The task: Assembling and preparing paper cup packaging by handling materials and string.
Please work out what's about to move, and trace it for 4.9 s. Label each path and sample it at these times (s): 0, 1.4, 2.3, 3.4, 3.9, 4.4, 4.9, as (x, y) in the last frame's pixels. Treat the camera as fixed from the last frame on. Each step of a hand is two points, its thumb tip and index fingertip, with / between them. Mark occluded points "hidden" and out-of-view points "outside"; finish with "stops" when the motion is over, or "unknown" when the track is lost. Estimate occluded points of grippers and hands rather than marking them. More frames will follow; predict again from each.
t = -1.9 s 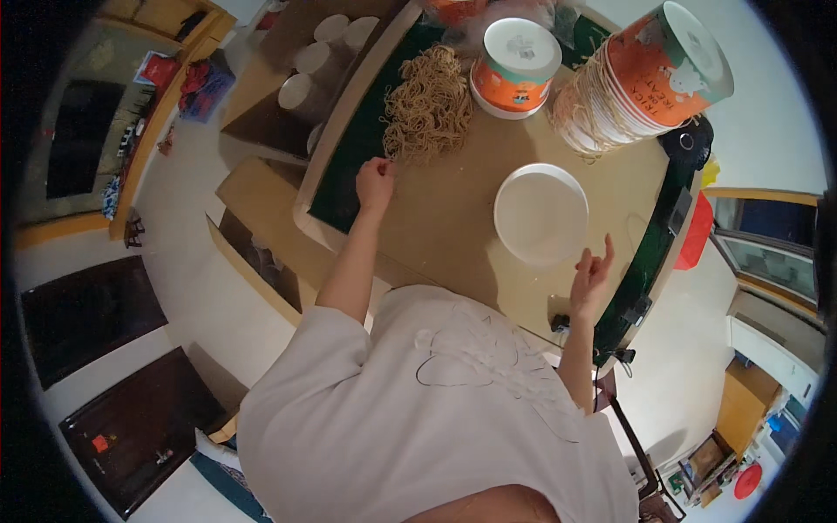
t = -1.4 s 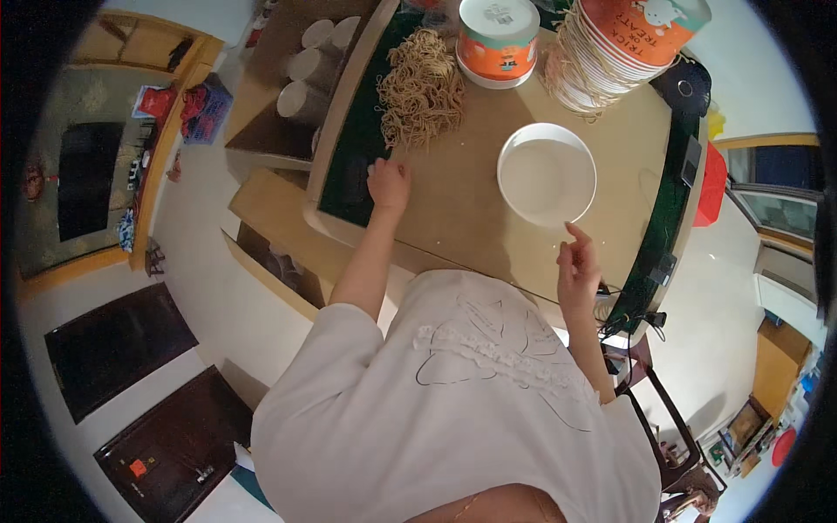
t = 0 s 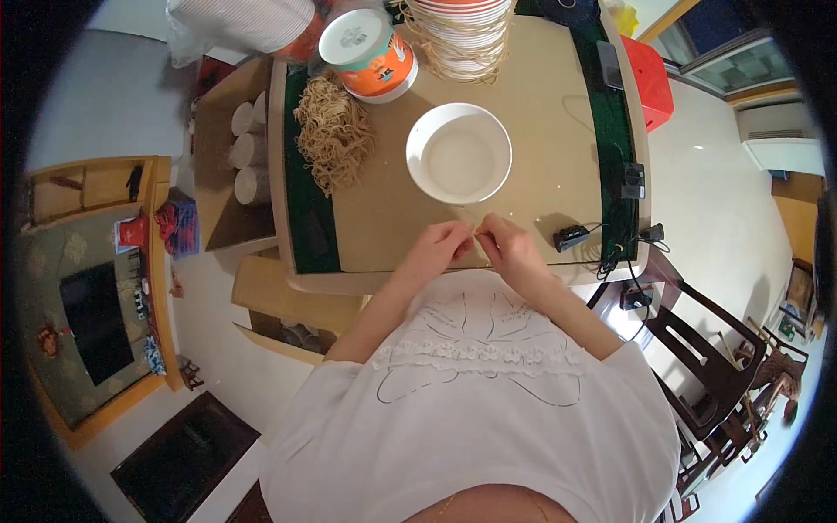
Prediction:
piece of tan twine: (473, 231) (471, 167) (478, 169) (490, 170) (488, 183) (487, 172) (498, 175)
left hand: (466, 223)/(467, 242) (453, 165)/(451, 157) (463, 173)/(468, 157) (479, 178)/(489, 165) (485, 169)/(483, 172) (485, 172)/(485, 174) (495, 191)/(495, 188)
right hand: (482, 238)/(490, 236) (481, 172)/(483, 167) (484, 179)/(491, 170) (497, 171)/(498, 165) (491, 205)/(493, 198) (493, 170)/(494, 165) (496, 162)/(496, 158)

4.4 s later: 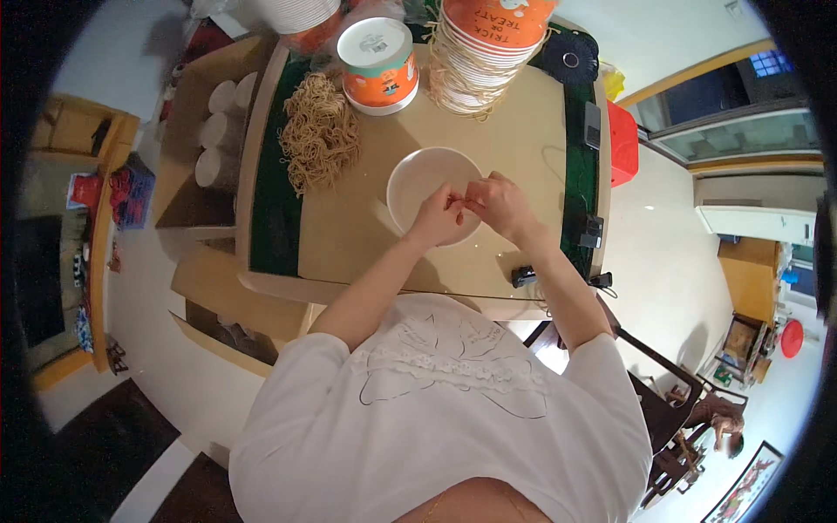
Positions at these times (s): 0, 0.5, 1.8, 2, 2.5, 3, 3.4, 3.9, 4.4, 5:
piece of tan twine: (464, 203) (475, 207) (477, 215) (476, 214) stops
left hand: (461, 202)/(460, 204) (470, 221)/(471, 219) (472, 208)/(478, 216) (470, 208)/(476, 215) (472, 208)/(475, 215) (472, 213)/(468, 211) (468, 213)/(468, 211) (469, 214)/(474, 214) (469, 208)/(473, 211) (468, 203)/(469, 204)
right hand: (472, 201)/(473, 197) (476, 194)/(476, 191) (484, 217)/(485, 211) stops

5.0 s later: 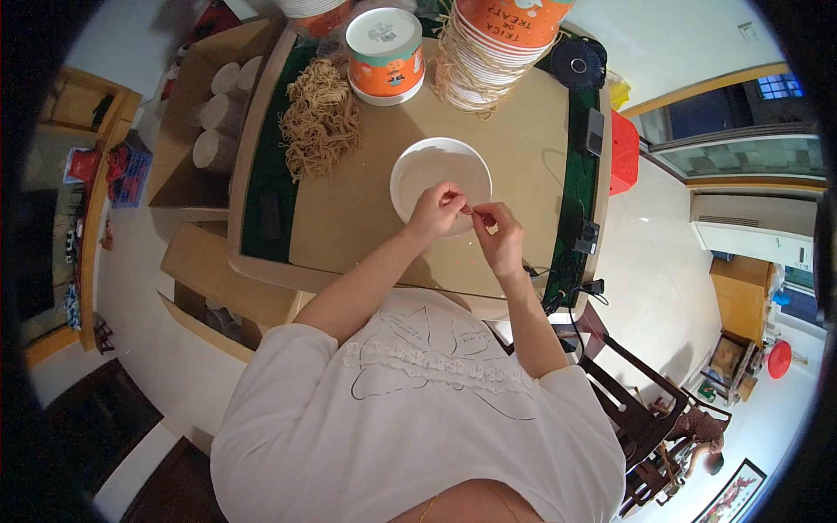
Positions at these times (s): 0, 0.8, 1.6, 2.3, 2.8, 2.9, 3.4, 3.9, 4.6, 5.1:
orange paper bucket with white interior: (441, 184) (443, 184) (406, 221) (467, 211) (441, 193) stops
piece of tan twine: (468, 209) (478, 215) (480, 228) (468, 195) (417, 207) (418, 211) (457, 239) (476, 259) (487, 246) (483, 234)
left hand: (466, 200)/(467, 201) (469, 229)/(463, 228) (499, 232)/(499, 237) (445, 208)/(449, 225) (406, 204)/(414, 205) (412, 216)/(420, 216) (452, 247)/(460, 248) (439, 268)/(443, 274) (465, 225)/(471, 215) (481, 223)/(475, 237)
right hand: (476, 217)/(479, 211) (487, 221)/(489, 214) (460, 230)/(471, 190) (486, 178)/(475, 162) (439, 256)/(423, 246) (437, 264)/(423, 260) (453, 275)/(442, 274) (538, 213)/(537, 204) (525, 227)/(527, 204) (500, 232)/(504, 203)

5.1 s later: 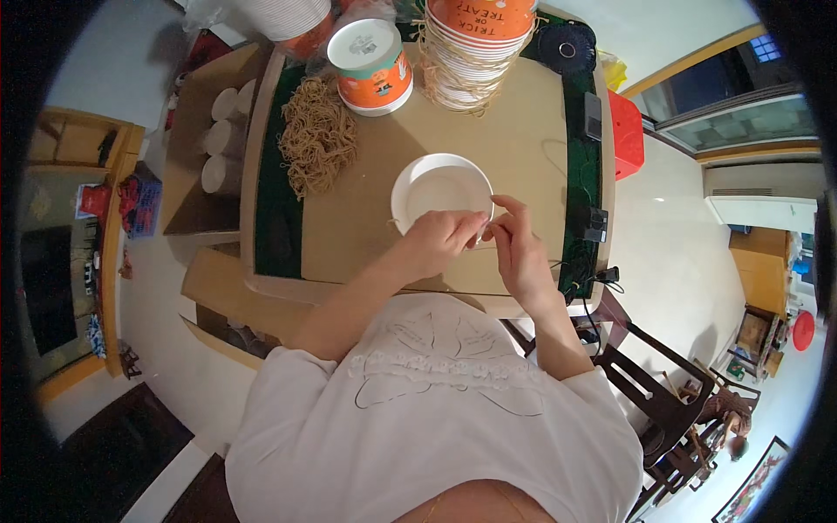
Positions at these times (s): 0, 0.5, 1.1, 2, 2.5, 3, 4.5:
piece of tan twine: (481, 235) (480, 256) (490, 216) (476, 223) (482, 223) (483, 217) (468, 209)
left hand: (477, 225)/(475, 239) (478, 226)/(487, 238) (477, 219)/(473, 204) (481, 207)/(480, 218) (471, 208)/(470, 202) (475, 211)/(474, 205) (461, 208)/(470, 199)
right hand: (498, 232)/(498, 202) (496, 228)/(498, 226) (500, 183)/(501, 181) (488, 215)/(489, 213) (497, 209)/(496, 208) (487, 211)/(486, 211) (477, 207)/(479, 202)

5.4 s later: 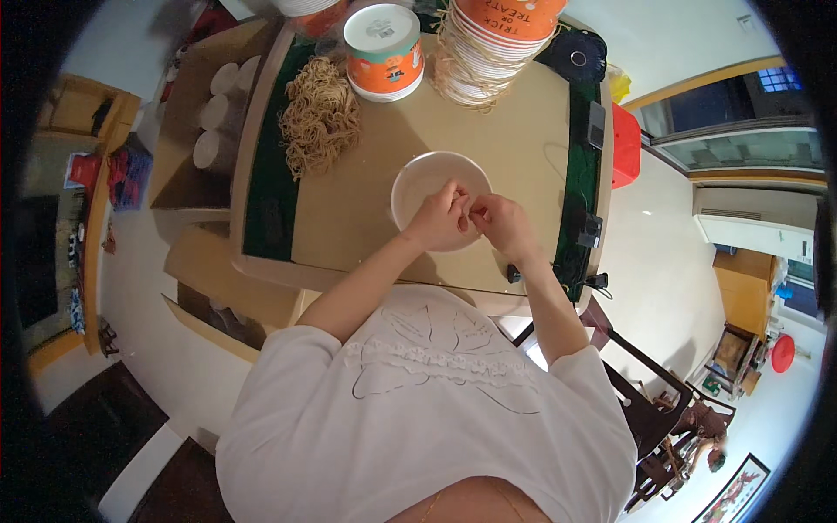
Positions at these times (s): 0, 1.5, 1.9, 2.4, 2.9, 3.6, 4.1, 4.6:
left hand: (464, 201)/(463, 200) (476, 219)/(469, 202) (467, 227)/(463, 225) (473, 213)/(467, 214) (467, 202)/(470, 209) (468, 209)/(470, 211) stops

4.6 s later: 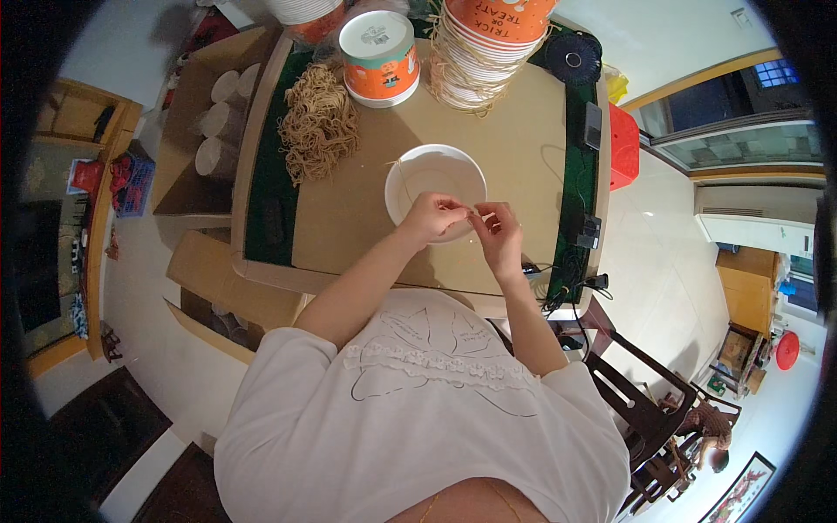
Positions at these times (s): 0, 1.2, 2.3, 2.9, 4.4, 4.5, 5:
left hand: (466, 213)/(467, 214) (461, 203)/(464, 208) (462, 202)/(463, 204) (459, 192)/(456, 198) (460, 191)/(457, 199) (459, 189)/(455, 198) (455, 184)/(451, 192)

